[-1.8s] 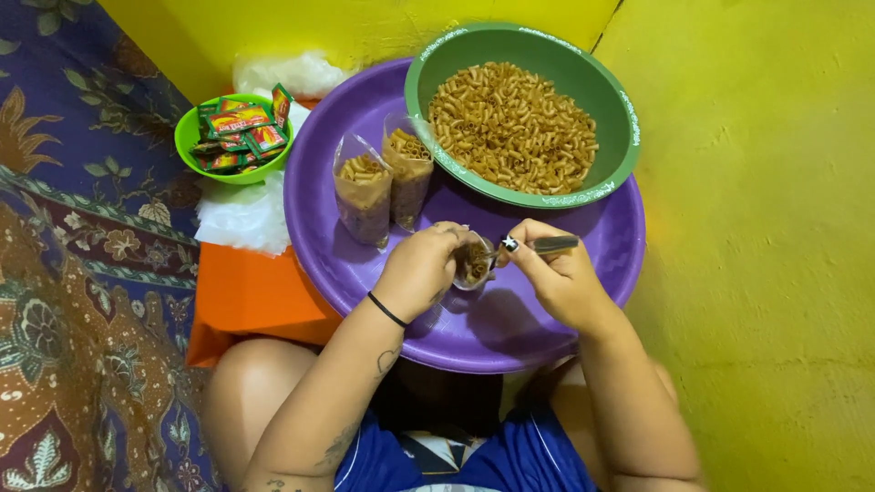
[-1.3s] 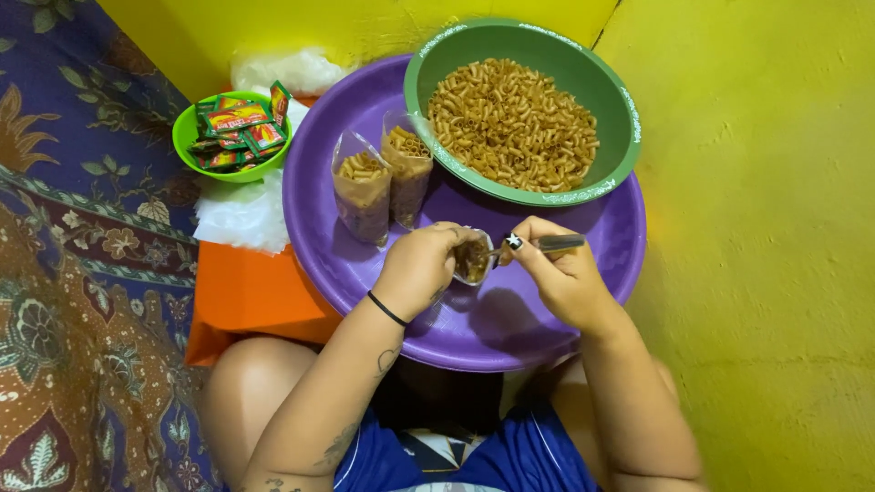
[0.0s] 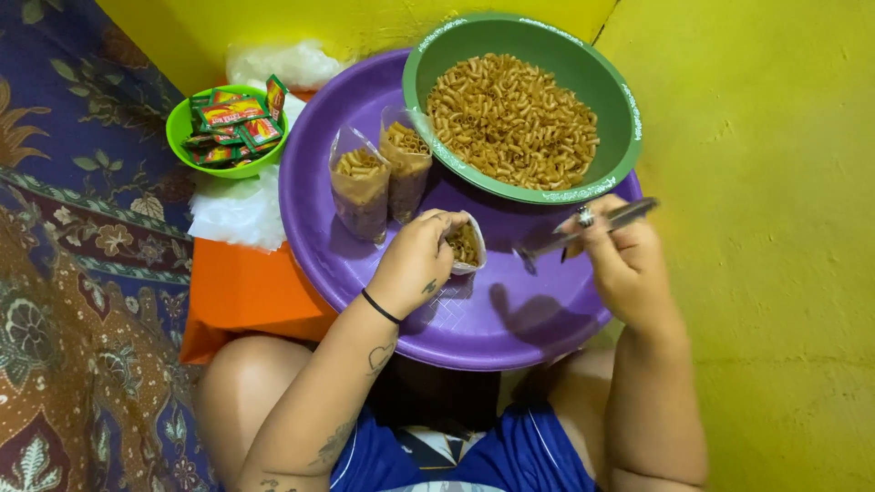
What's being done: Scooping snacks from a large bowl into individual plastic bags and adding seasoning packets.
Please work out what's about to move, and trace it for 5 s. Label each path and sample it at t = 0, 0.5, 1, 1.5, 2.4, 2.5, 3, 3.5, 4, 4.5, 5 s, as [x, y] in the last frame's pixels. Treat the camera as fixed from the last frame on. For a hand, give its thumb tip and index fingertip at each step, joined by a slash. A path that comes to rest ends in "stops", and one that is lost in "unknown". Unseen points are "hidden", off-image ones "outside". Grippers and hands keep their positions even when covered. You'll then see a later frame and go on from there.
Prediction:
clear plastic snack bag: [463, 247] [464, 247] [467, 247] [469, 244] [461, 268] [456, 273] stops
metal spoon: [577, 228] [494, 295] [479, 301] [502, 293] stops
left hand: [440, 248]/[466, 224] [440, 249]/[466, 225] [448, 252]/[468, 224] [443, 250]/[472, 222] [300, 185]/[301, 164] [250, 175]/[242, 159] [237, 157]/[191, 169] [217, 162]/[176, 175] [250, 178]/[212, 179] [199, 155]/[198, 156] [241, 197]/[237, 188]
right hand: [583, 215]/[565, 233] [500, 302]/[496, 295] [493, 303]/[492, 288] [492, 248]/[499, 268] [474, 257]/[491, 252] [469, 271]/[479, 260] [470, 266]/[473, 258] [416, 304]/[416, 300] [375, 346]/[370, 341] [336, 359]/[332, 356] [359, 315]/[350, 264]

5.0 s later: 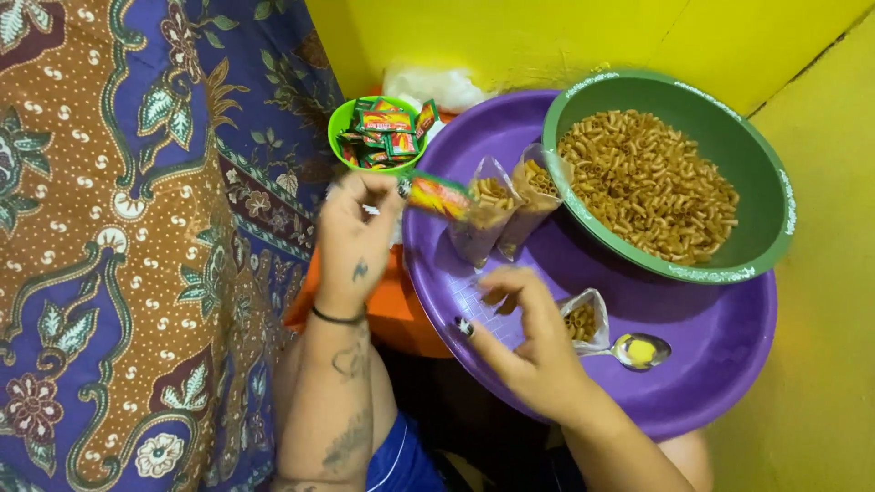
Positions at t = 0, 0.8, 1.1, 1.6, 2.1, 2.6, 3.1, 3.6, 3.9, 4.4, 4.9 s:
green and red sauce sachet: [440, 198] [513, 270] [509, 270] [507, 281] [498, 288] [551, 294] [605, 308] [603, 308] [648, 315] [608, 316] [593, 315]
green and red sauce sachet: [435, 195] [504, 259] [500, 260] [441, 248] [369, 265] stops
left hand: [401, 197]/[401, 188] [500, 263]/[465, 237] [503, 266]/[476, 242] [426, 230]/[421, 240] [361, 253]/[341, 235] [547, 295]/[539, 293] [592, 306]/[589, 299] [591, 307]/[587, 297] [580, 352]/[582, 321] [555, 336]/[557, 332] [558, 326]/[561, 320]
right hand: [475, 331]/[481, 282] [527, 286]/[534, 285] [519, 286]/[526, 287] [532, 285]/[526, 288] [522, 294]/[517, 294] [573, 304]/[565, 290] [615, 313]/[616, 306] [625, 317]/[624, 309] [675, 323]/[673, 314] [635, 319]/[630, 307] [612, 320]/[609, 309]

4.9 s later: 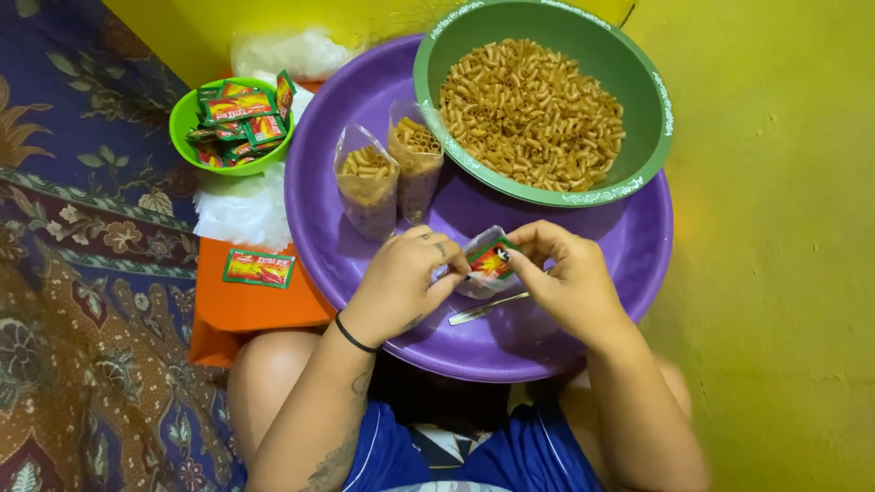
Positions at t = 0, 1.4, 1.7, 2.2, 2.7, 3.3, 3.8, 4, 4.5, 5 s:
clear plastic snack bag: [485, 268] [469, 273] [466, 276] [460, 272] [470, 282] [473, 275] [471, 261] [482, 260] [484, 248] [478, 250]
green and red sauce sachet: [492, 260] [464, 284] [459, 287] hidden hidden hidden hidden hidden hidden hidden
left hand: [460, 281]/[461, 274] [451, 270]/[448, 267] [450, 272]/[449, 268] [462, 298]/[460, 272] [461, 267]/[442, 270] [447, 261]/[443, 251] [479, 300]/[465, 274] [459, 276]/[462, 258] [481, 261]/[470, 256] [452, 261]/[478, 232]
right hand: [512, 260]/[506, 250] [481, 283]/[475, 276] [477, 282]/[471, 276] [475, 301]/[473, 282] [492, 270]/[493, 264] [506, 272]/[506, 259] [497, 260]/[479, 245] [511, 264]/[490, 241] stops

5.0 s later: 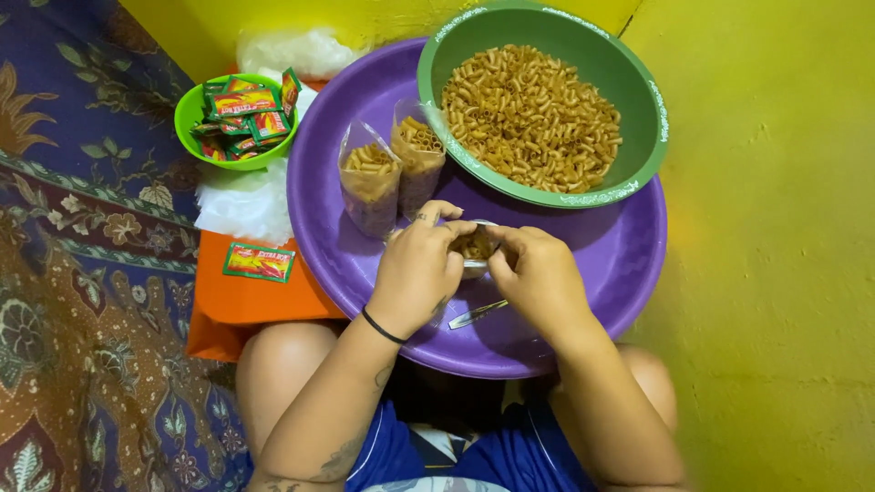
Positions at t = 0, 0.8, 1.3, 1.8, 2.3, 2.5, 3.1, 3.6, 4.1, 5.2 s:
metal spoon: [498, 305] [498, 305] [498, 305] [495, 307] [505, 310] [546, 285] [570, 159] [564, 165] [583, 155] [594, 149]
left hand: [449, 258]/[475, 230] [446, 260]/[471, 231] [447, 257]/[475, 225] [443, 257]/[471, 217] stops
right hand: [503, 258]/[487, 237] [502, 260]/[485, 239] [504, 258]/[487, 239] [511, 321]/[503, 298] [514, 325]/[511, 314] [553, 297]/[553, 287] [574, 167]/[578, 157] [570, 165]/[570, 160] [592, 148]/[600, 144] [614, 146]/[612, 146]

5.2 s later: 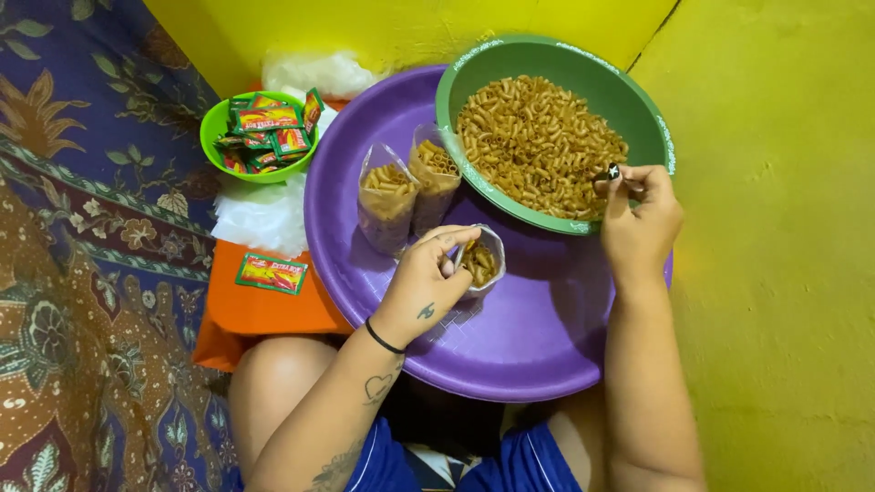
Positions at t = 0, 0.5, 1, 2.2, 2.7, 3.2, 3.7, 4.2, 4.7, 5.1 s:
metal spoon: [604, 182] [572, 195] [579, 192] [531, 261] [528, 264] [532, 260] [523, 268] [529, 259] [523, 266] [522, 261]
right hand: [622, 179]/[621, 179] [591, 182]/[578, 190] [611, 173]/[599, 183] [538, 268]/[535, 266] [537, 269]/[536, 279] [543, 262]/[542, 277] [533, 269]/[534, 282] [543, 263]/[541, 279] [536, 268]/[536, 282] [536, 261]/[535, 271]

